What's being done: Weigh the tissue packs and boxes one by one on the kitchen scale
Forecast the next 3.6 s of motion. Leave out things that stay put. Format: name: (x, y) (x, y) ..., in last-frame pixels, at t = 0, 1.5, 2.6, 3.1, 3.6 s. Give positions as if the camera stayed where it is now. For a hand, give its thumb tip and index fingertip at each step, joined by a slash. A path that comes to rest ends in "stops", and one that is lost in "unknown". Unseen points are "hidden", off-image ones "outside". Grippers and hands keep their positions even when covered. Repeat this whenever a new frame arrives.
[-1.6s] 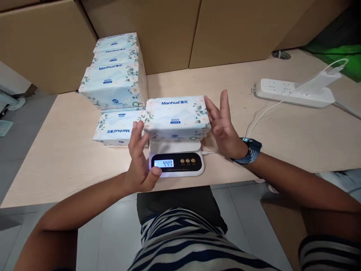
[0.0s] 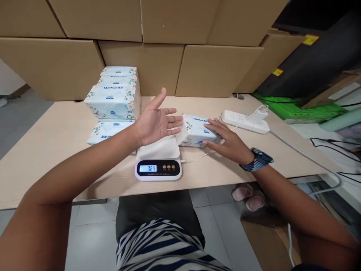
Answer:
floral Manhua tissue pack: (199, 130) (186, 108) (185, 98) (191, 97) (191, 97)
floral Manhua tissue pack: (108, 132) (108, 132) (108, 132) (108, 132) (114, 146)
left hand: (164, 87)/(188, 110) (151, 174)/(157, 169) (150, 173)/(152, 166) (142, 172)/(145, 161) (67, 129)/(102, 135)
right hand: (202, 143)/(201, 126) (182, 117)/(178, 104) (176, 102)/(177, 96) (158, 98)/(163, 71) (124, 132)/(129, 126)

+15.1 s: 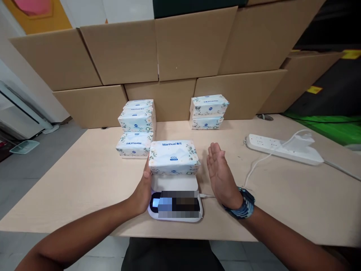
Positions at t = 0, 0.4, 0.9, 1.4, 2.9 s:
floral Manhua tissue pack: (173, 157) (169, 156) (220, 94) (210, 126) (209, 126)
left hand: (143, 168)/(153, 150) (137, 165)/(148, 149) (182, 98)/(209, 94) (222, 121)/(214, 114) (213, 132)/(213, 123)
right hand: (222, 148)/(215, 142) (214, 151)/(215, 141) (264, 124)/(277, 75) (217, 139)/(216, 125) (220, 138)/(221, 124)

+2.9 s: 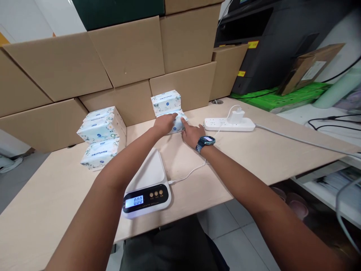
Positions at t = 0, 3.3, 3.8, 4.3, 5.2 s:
left hand: (177, 127)/(175, 119) (170, 103)/(166, 95) (166, 110)/(161, 108) (151, 105)/(159, 112) (114, 163)/(102, 145)
right hand: (183, 131)/(182, 119) (182, 98)/(168, 103) unknown

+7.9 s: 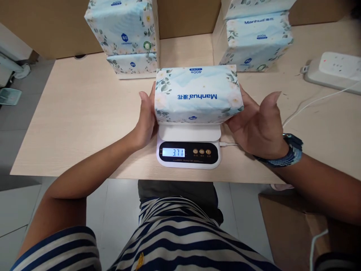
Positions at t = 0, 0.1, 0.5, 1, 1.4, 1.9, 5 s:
left hand: (138, 83)/(165, 81) (137, 83)/(164, 81) (143, 88)/(167, 82) (142, 88)/(177, 79) (143, 89)/(174, 79) (141, 86)/(176, 76) (133, 102)/(145, 65)

